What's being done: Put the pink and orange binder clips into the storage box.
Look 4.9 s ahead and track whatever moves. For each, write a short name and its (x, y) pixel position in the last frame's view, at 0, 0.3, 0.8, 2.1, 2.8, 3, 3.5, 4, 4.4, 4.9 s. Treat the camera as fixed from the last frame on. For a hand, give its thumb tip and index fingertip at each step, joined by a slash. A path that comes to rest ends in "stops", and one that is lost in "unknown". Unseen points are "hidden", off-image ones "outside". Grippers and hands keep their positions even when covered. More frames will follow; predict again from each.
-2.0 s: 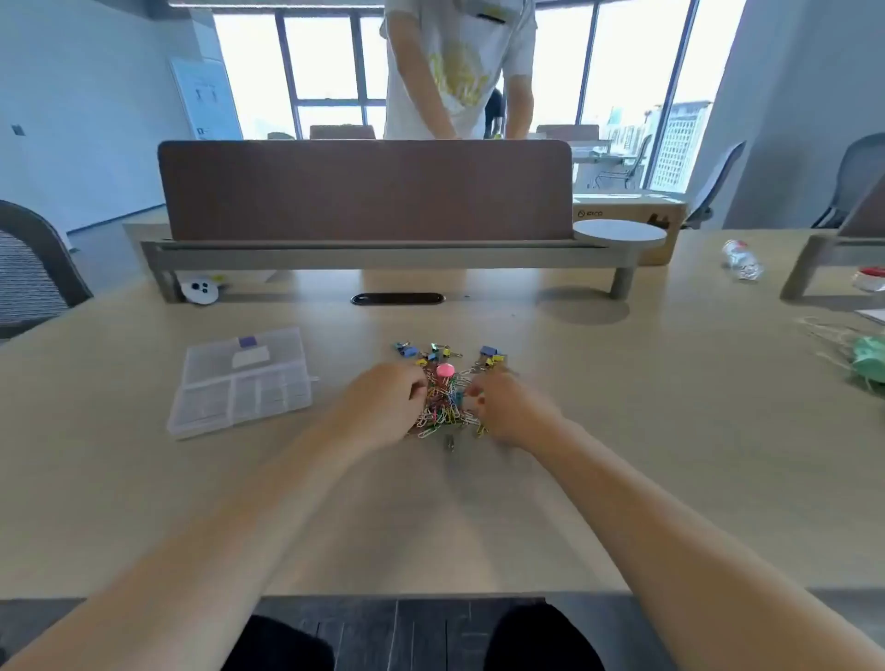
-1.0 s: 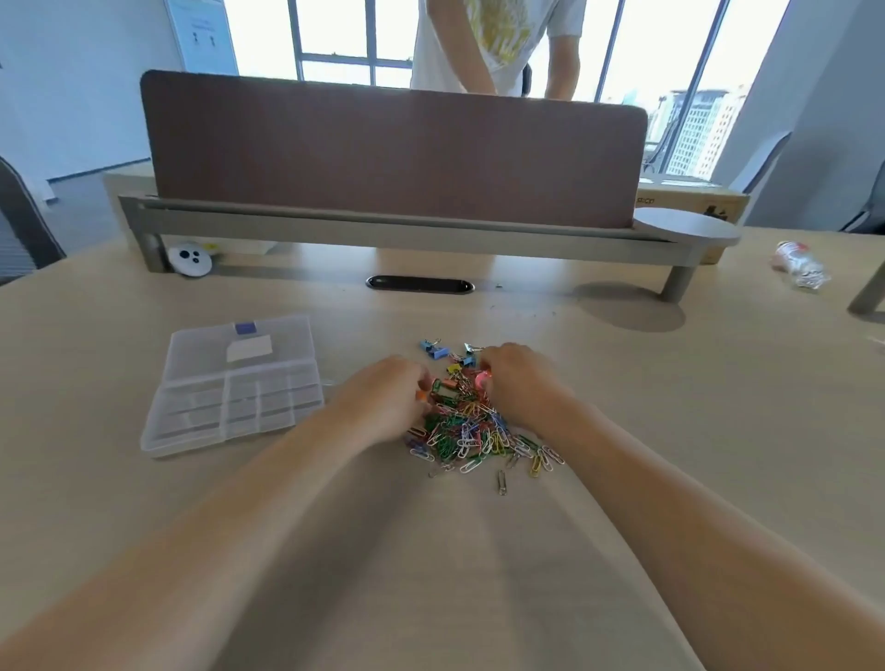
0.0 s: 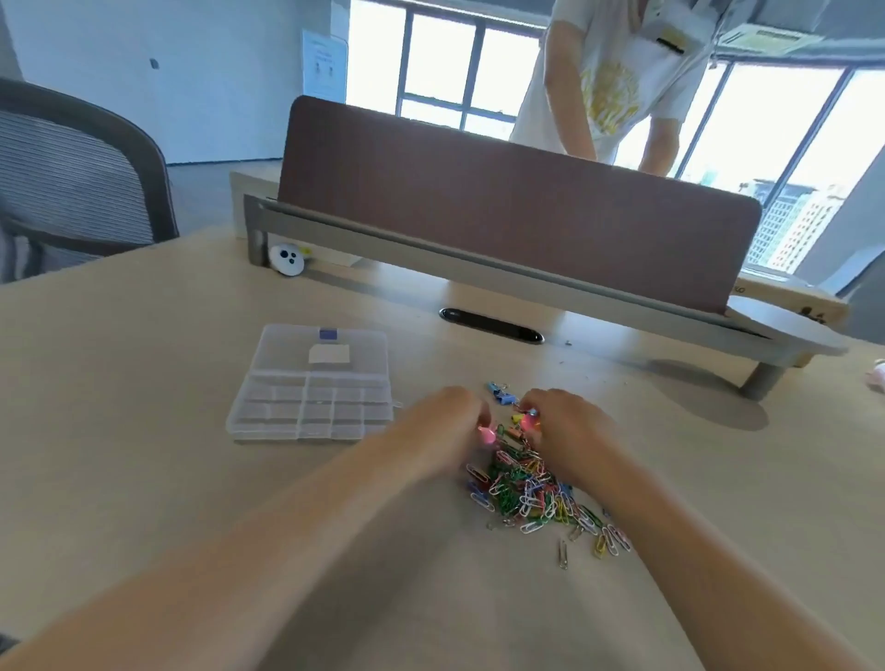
pink round piece: (527, 422) (519, 424) (522, 419) (357, 375) (342, 382) (341, 382) (348, 386) stops
left hand: (490, 434)/(489, 420) (491, 424)/(489, 411) (488, 430)/(489, 423) (331, 365)/(339, 349) (331, 372)/(334, 366) (333, 375)/(335, 363) (355, 375)/(351, 357) (350, 375)/(350, 385) (346, 381)/(344, 395) (443, 388)/(448, 382)
right hand: (527, 415)/(522, 410) (523, 431)/(516, 422) (530, 426)/(521, 412) (359, 369)/(359, 365) (340, 378)/(349, 373) (342, 381)/(348, 369) (372, 371)/(363, 355) (354, 377)/(367, 361) (375, 375)/(372, 379) (465, 393)/(463, 397)

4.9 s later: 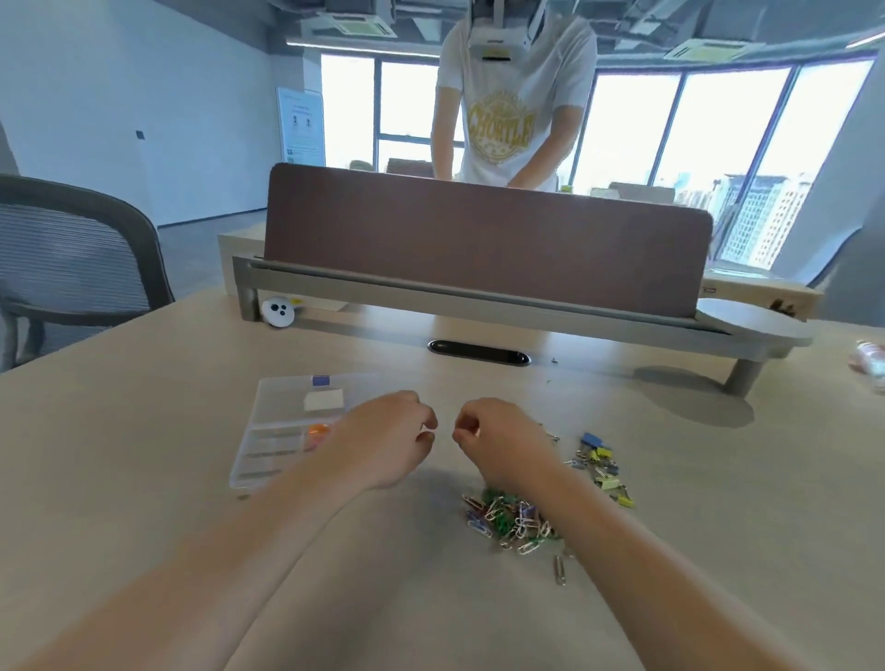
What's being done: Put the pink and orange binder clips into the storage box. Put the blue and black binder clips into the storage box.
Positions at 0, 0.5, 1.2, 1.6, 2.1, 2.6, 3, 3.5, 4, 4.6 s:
pale yellow binder clip: (625, 501) (625, 501) (625, 501) (625, 501) (625, 501) (625, 501) (625, 501) (635, 531) hidden hidden
pale yellow binder clip: (611, 484) (611, 484) (611, 484) (611, 484) (611, 484) (611, 491) hidden hidden hidden (502, 406)
left hand: (431, 423)/(437, 416) (553, 490)/(540, 509) (581, 440)/(583, 430) (586, 445)/(585, 441) (588, 453)/(596, 449) (606, 483)/(621, 478) (591, 478)/(611, 488) (601, 480)/(621, 482) (604, 446)/(606, 449) (501, 405)/(515, 407)
right hand: (453, 425)/(453, 429) (616, 501)/(623, 519) (602, 434)/(601, 430) (587, 443)/(594, 447) (601, 429)/(593, 426) (660, 450)/(646, 455) (669, 500)/(651, 499) (622, 515)/(665, 522) (619, 520)/(651, 530) (590, 445)/(592, 450)

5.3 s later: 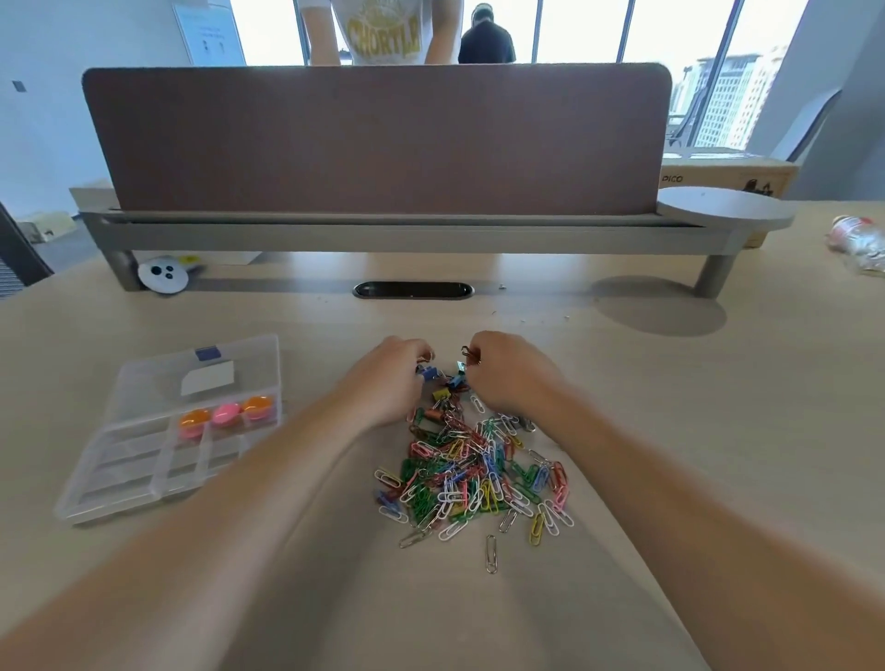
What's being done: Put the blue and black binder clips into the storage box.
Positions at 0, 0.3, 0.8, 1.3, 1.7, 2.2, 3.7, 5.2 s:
small blue binder clip: (429, 372) (426, 375) (414, 375) (401, 375) (398, 376) (246, 399) (198, 430) hidden
left hand: (417, 372)/(430, 348) (420, 383)/(432, 360) (430, 392)/(426, 396) (429, 393)/(386, 401) (401, 393)/(375, 404) (262, 397)/(255, 389) (209, 427)/(211, 415) (221, 431)/(215, 429)
right hand: (480, 363)/(474, 365) (468, 366)/(468, 372) (480, 373)/(477, 382) (473, 384)/(475, 380) (471, 390)/(474, 381) (336, 388)/(346, 386) (225, 425)/(242, 414) (271, 378)/(259, 375)

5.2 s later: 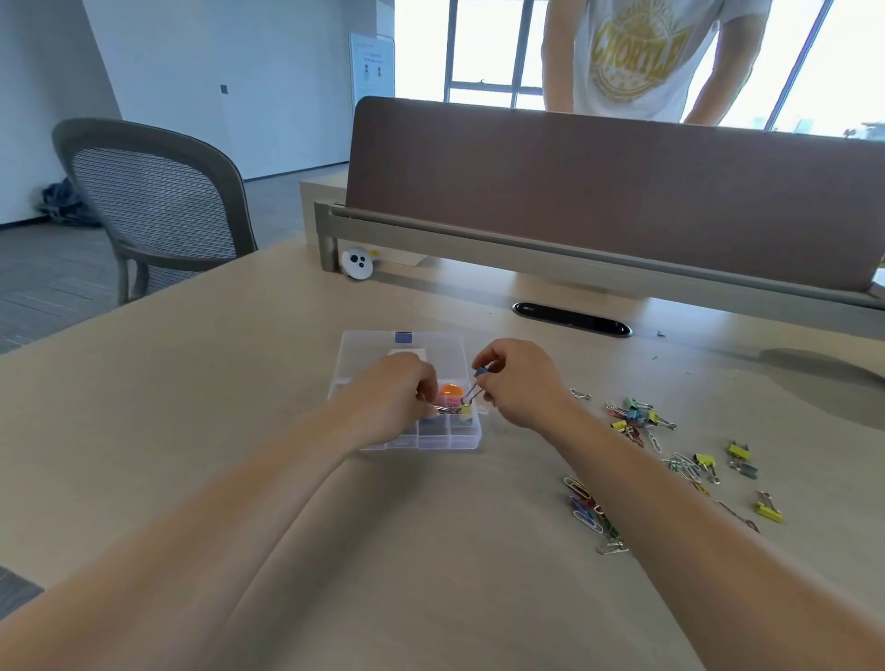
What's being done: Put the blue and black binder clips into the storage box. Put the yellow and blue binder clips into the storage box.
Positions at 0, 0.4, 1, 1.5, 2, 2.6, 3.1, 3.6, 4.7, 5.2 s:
large blue binder clip: (480, 372) hidden hidden hidden (464, 406) stops
yellow binder clip: (738, 451) (738, 451) (738, 451) (738, 451) (738, 451) (738, 451) (738, 451) hidden (794, 472) hidden
left hand: (435, 406)/(433, 403) (431, 397)/(433, 393) (435, 399)/(442, 397) (436, 396)/(441, 395) (454, 392)/(455, 390) (697, 470)/(684, 469) (719, 484)/(712, 485) (707, 440)/(703, 440) (740, 457)/(748, 453) (724, 462)/(747, 462)
right hand: (480, 372)/(472, 367) (458, 386)/(463, 382) (458, 397)/(467, 393) (458, 396)/(465, 397) (470, 387)/(479, 390) (732, 483)/(755, 511) (766, 506)/(749, 506) (708, 461)/(708, 445) (816, 482)/(787, 471) (776, 491)/(792, 496)

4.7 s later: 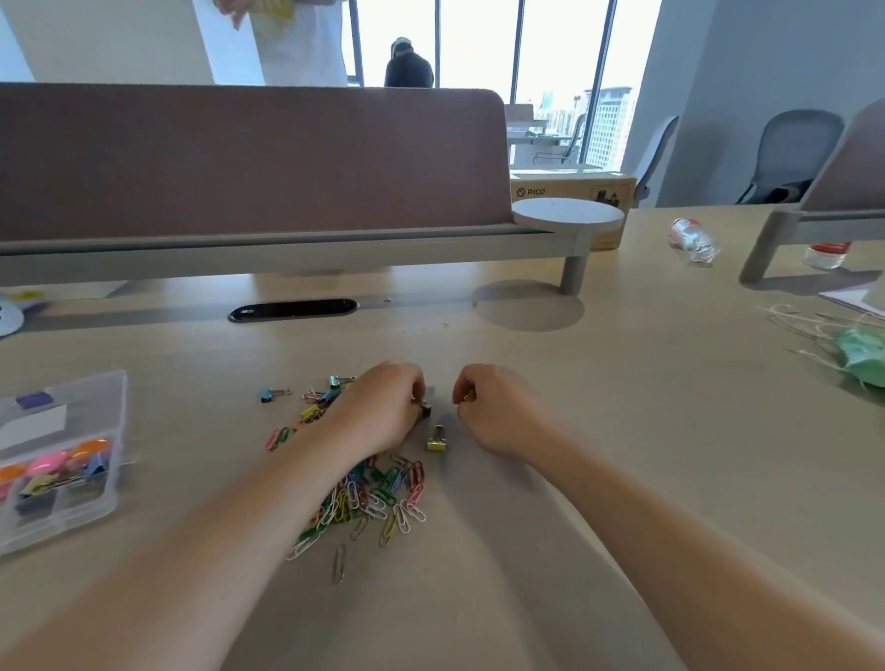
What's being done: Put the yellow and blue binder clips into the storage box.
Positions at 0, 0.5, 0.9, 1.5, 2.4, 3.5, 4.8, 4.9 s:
yellow binder clip: (437, 444) (436, 445) hidden hidden (103, 481) (89, 484) stops
left hand: (418, 401)/(422, 395) (402, 412)/(426, 403) (402, 418)/(417, 415) (382, 410)/(384, 411) (40, 482)/(51, 471) (54, 496)/(62, 510) stops
right hand: (471, 400)/(454, 399) (433, 425)/(455, 421) (449, 424)/(453, 418) (451, 438)/(463, 443) (113, 460)/(111, 488) (78, 465)/(92, 474) (113, 476)/(112, 483) (110, 472)/(109, 483)

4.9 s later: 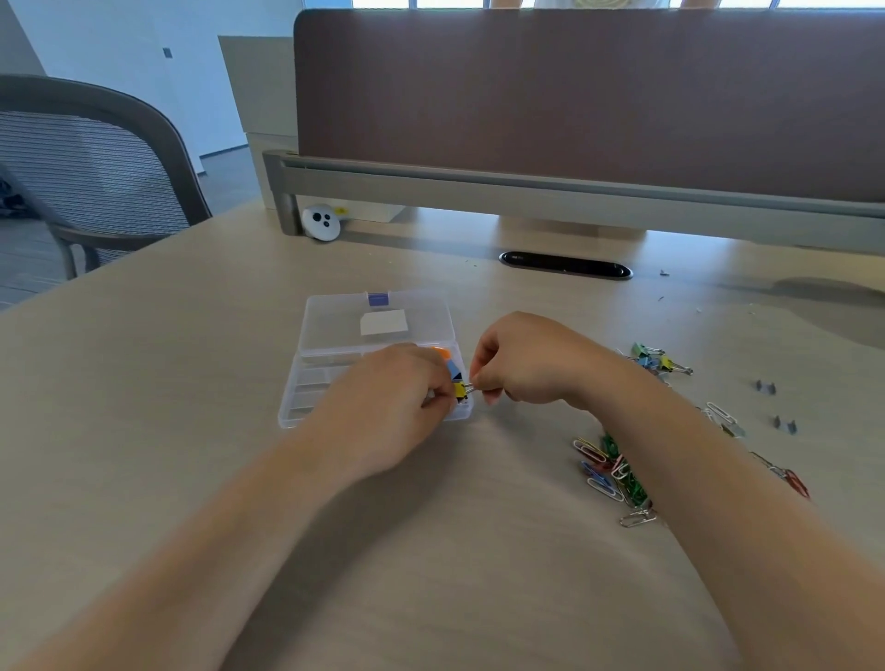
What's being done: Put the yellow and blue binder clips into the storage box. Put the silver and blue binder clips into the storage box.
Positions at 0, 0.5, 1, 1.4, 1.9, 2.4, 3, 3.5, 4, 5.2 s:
yellow binder clip: (460, 390) (450, 375) (444, 398) (443, 398) (443, 398) (442, 397) (442, 397) (442, 397) (442, 397) hidden
left hand: (449, 390)/(446, 407) (451, 380)/(452, 367) (439, 384)/(447, 383) (444, 386)/(451, 390) (445, 384)/(447, 394) (436, 363)/(441, 370) (431, 361)/(439, 364) (433, 361)/(437, 368) (445, 375)/(440, 384) (575, 361)/(575, 372)
right hand: (478, 380)/(473, 389) (470, 359)/(460, 370) (494, 346)/(458, 340) (480, 330)/(462, 315) (461, 341)/(456, 343) (455, 350)/(452, 344) (466, 371)/(455, 367) (456, 375)/(452, 371) (454, 381)/(451, 377) (610, 364)/(608, 370)

